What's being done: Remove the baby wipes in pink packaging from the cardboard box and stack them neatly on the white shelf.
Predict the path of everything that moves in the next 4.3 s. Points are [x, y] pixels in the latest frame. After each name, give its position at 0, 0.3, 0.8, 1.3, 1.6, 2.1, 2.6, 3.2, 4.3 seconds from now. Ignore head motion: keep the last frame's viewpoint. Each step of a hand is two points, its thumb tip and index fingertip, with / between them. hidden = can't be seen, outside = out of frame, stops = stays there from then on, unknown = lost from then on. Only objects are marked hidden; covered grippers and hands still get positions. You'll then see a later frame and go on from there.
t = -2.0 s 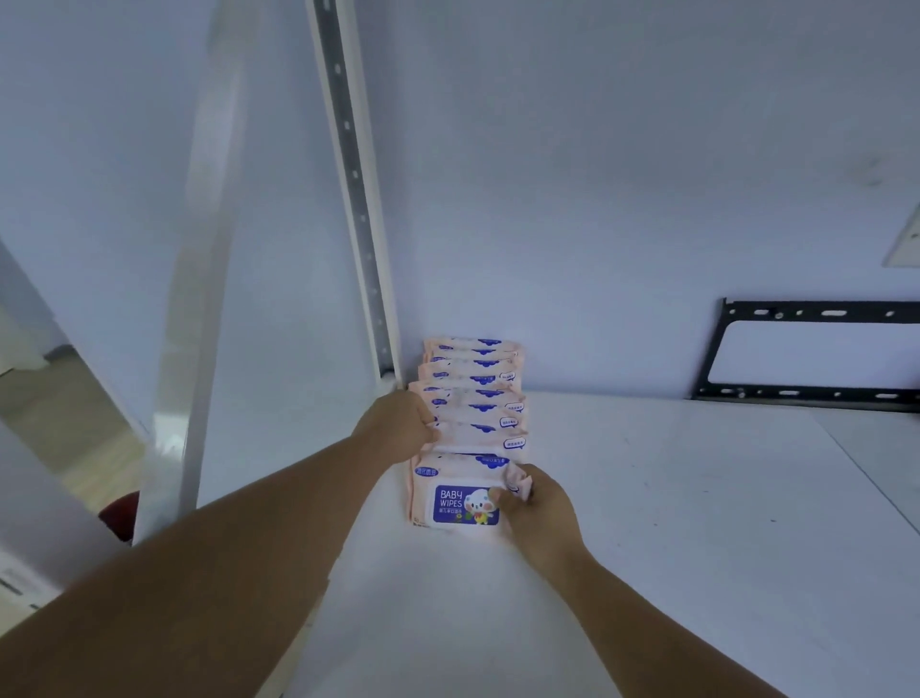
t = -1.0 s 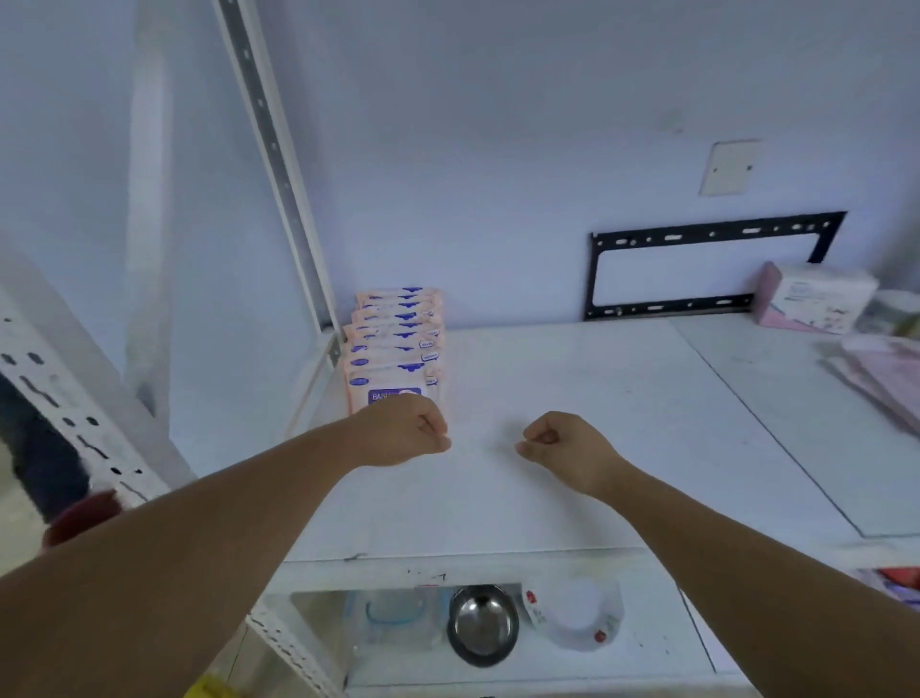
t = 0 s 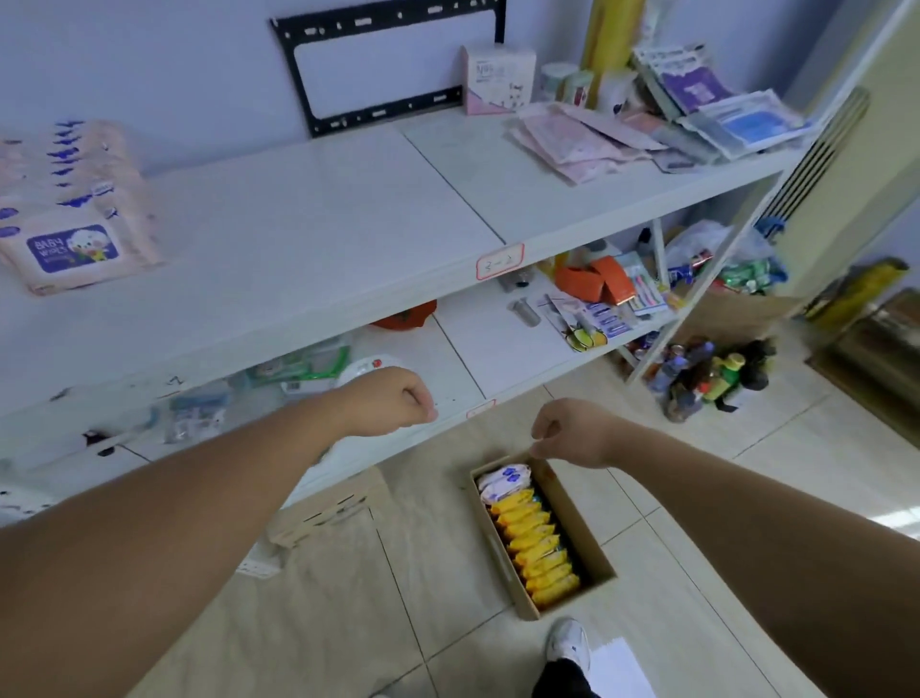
pink baby wipes pack: [502, 476] [502, 476] [502, 476] [502, 476] [502, 476] [501, 472] [505, 466] [532, 435] [553, 180]
pink baby wipes pack: [506, 488] [506, 488] [506, 488] [506, 488] [506, 488] [504, 486] [511, 493] [539, 472] [597, 243]
left hand: [438, 414]/[433, 415] [524, 460]/[515, 459] [504, 479]/[503, 482] [486, 489]/[480, 497] [490, 480]/[483, 479] [487, 479]/[481, 480] [481, 465]/[480, 469] [501, 429]/[502, 436] [466, 187]/[472, 208]
right hand: [529, 448]/[536, 437] [622, 479]/[628, 475] [599, 487]/[597, 482] [550, 487]/[551, 480] [530, 486]/[528, 473] [519, 476]/[519, 467] [526, 487]/[530, 487] [558, 463]/[554, 465] [602, 224]/[638, 231]

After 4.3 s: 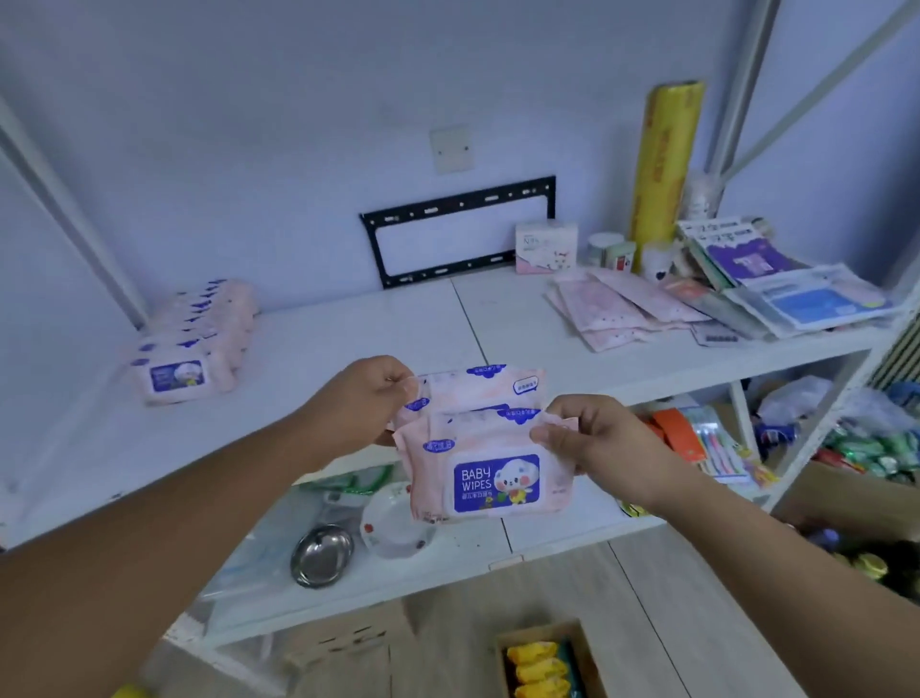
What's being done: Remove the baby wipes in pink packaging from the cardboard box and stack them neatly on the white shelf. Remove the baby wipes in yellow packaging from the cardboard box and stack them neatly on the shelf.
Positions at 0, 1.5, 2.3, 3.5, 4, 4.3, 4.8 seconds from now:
pink baby wipes pack: [470, 391] [144, 353] [161, 330] [96, 357] hidden hidden hidden
pink baby wipes pack: [486, 465] [175, 408] [190, 383] [168, 384] stops
left hand: [411, 382]/[415, 400] [126, 365]/[127, 373] [171, 404]/[172, 337] [292, 469]/[312, 455] [491, 588]/[491, 576] [520, 665]/[515, 652] outside
right hand: [534, 428]/[550, 450] [193, 377]/[202, 389] [173, 382]/[205, 364] [340, 459]/[346, 462] [571, 616]/[584, 613] outside outside

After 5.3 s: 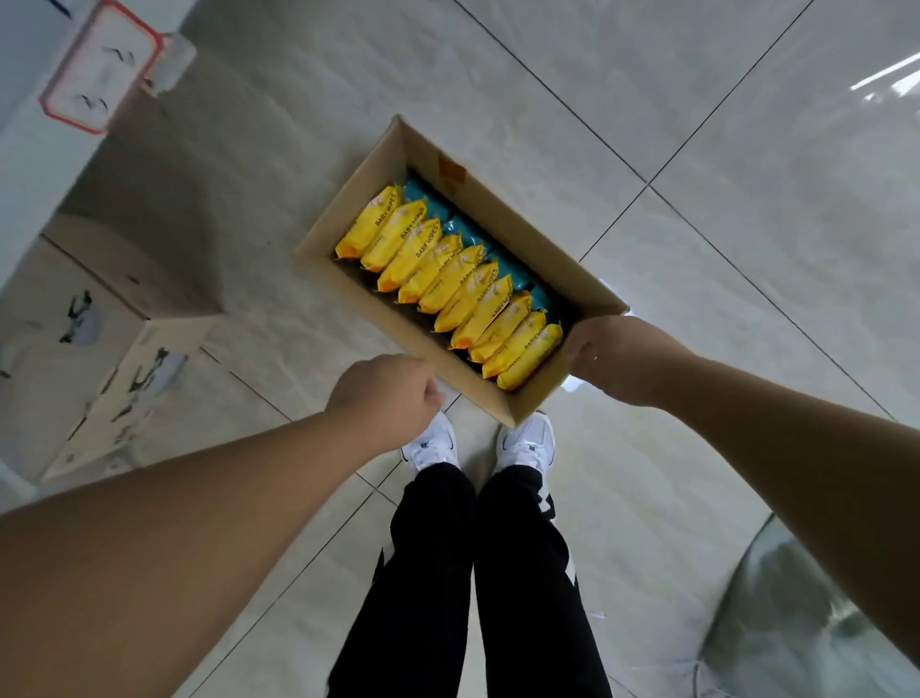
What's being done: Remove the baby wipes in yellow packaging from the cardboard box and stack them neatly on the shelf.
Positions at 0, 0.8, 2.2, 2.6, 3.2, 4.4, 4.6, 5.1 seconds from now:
yellow baby wipes pack: [500, 328] [497, 332] [658, 135] hidden hidden hidden hidden hidden
left hand: [439, 390]/[429, 393] [471, 340]/[449, 325] outside unknown
right hand: [574, 360]/[570, 363] [529, 305]/[505, 302] [843, 16]/[878, 71] unknown

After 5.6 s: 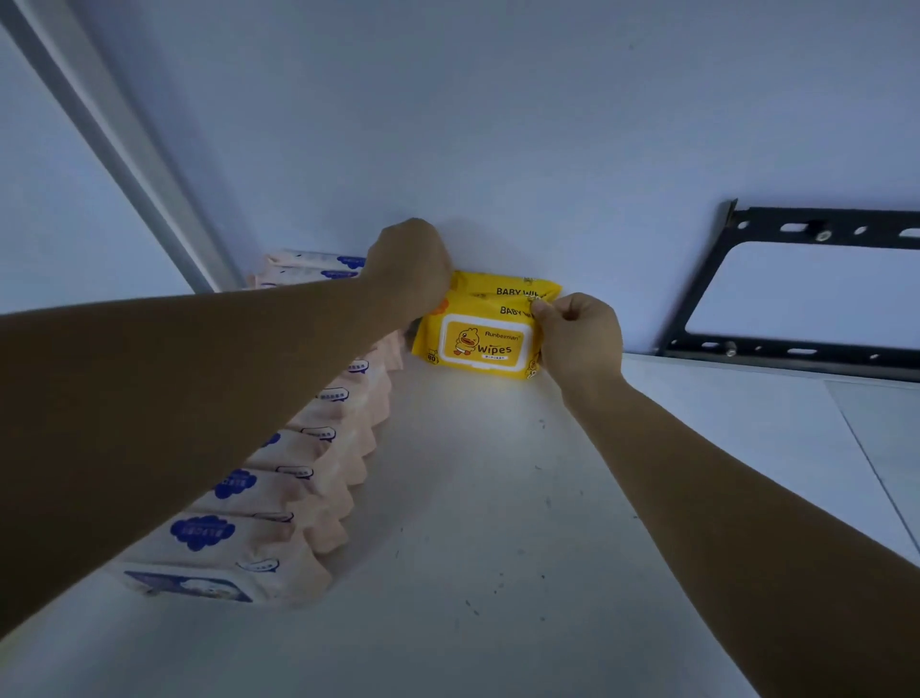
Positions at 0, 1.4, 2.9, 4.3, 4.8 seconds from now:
left hand: [431, 264]/[435, 275] outside outside outside outside
right hand: [540, 300]/[543, 323] outside outside outside outside

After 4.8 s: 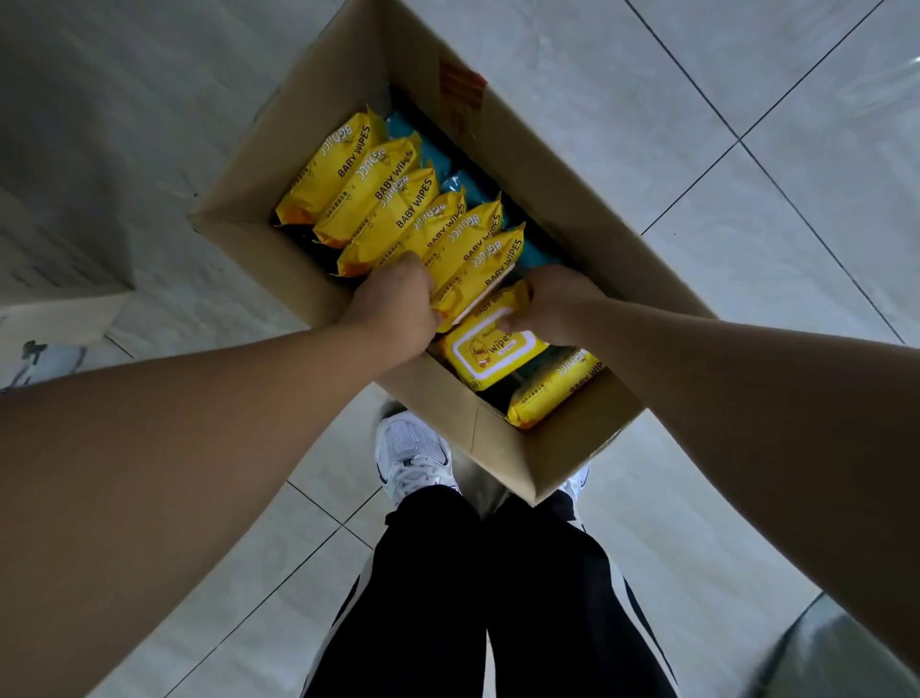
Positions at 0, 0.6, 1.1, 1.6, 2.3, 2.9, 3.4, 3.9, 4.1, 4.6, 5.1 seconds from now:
yellow baby wipes pack: [493, 340] [531, 332] hidden hidden hidden hidden hidden hidden hidden hidden hidden
left hand: [444, 314]/[421, 285] [423, 268]/[409, 275] unknown
right hand: [496, 326]/[529, 303] [547, 332]/[568, 287] unknown

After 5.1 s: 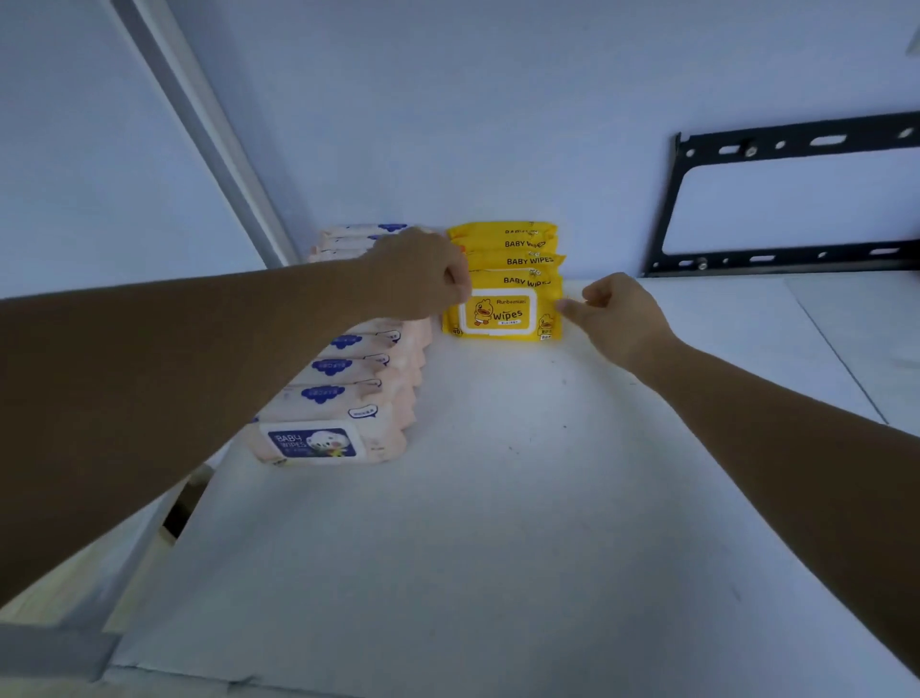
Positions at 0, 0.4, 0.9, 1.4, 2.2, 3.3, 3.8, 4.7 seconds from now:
left hand: [466, 284]/[464, 294] [521, 446]/[517, 448] outside outside outside outside outside outside
right hand: [559, 296]/[585, 306] [629, 458]/[654, 475] outside outside outside outside outside outside

